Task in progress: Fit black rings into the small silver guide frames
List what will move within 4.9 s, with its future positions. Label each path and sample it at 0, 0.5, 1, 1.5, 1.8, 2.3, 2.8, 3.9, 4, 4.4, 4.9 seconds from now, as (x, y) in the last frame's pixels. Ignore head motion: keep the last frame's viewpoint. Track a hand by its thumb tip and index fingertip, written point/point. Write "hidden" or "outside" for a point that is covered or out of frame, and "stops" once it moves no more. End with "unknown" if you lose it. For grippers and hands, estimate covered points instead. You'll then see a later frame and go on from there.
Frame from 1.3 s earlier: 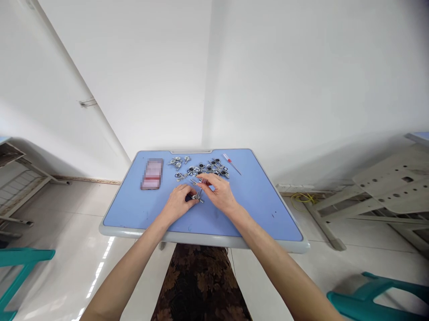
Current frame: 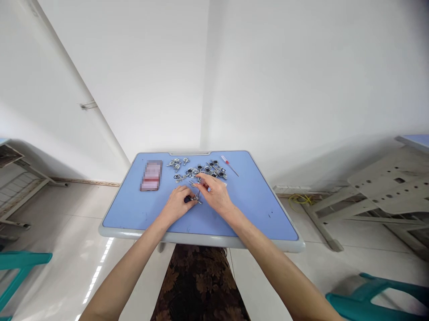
right hand: (196, 183)/(194, 176) (198, 184)/(193, 180) (197, 184)/(194, 177) (198, 184)/(200, 185) (202, 182)/(196, 178) (202, 180)/(198, 179) (200, 183)/(194, 176) (198, 184)/(194, 177) (197, 185)/(191, 179) (199, 184)/(194, 177) (202, 184)/(201, 182)

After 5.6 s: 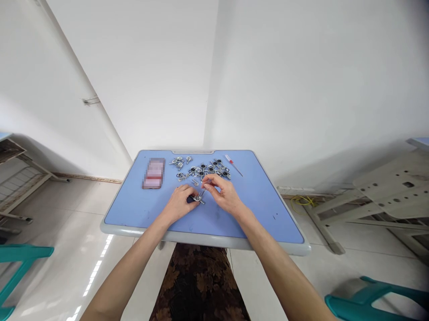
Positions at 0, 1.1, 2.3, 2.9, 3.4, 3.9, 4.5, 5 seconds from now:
small red-handled screwdriver: (204, 187) (205, 188) (205, 187) (204, 187) (204, 188) (203, 188) (211, 182) (211, 182)
right hand: (206, 184)/(202, 182) (202, 183)/(198, 178) (202, 183)/(203, 182) (201, 183)/(201, 182) (204, 183)/(199, 180) (204, 184)/(196, 174) (211, 174)/(210, 171) (214, 173)/(213, 170)

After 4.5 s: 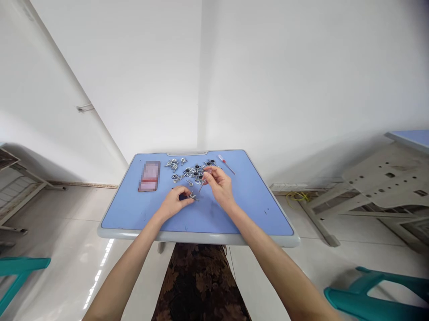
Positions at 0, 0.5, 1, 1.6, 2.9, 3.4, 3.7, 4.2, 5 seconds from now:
small red-handled screwdriver: (204, 181) (204, 181) (194, 187) (199, 188) (199, 190) (200, 189) (199, 189) stops
right hand: (204, 174)/(203, 171) (206, 172)/(205, 170) (195, 186)/(189, 182) (197, 184)/(196, 184) (199, 185)/(197, 187) (198, 186)/(197, 186) (198, 186)/(194, 182) (199, 185)/(194, 178) (197, 188)/(195, 184)

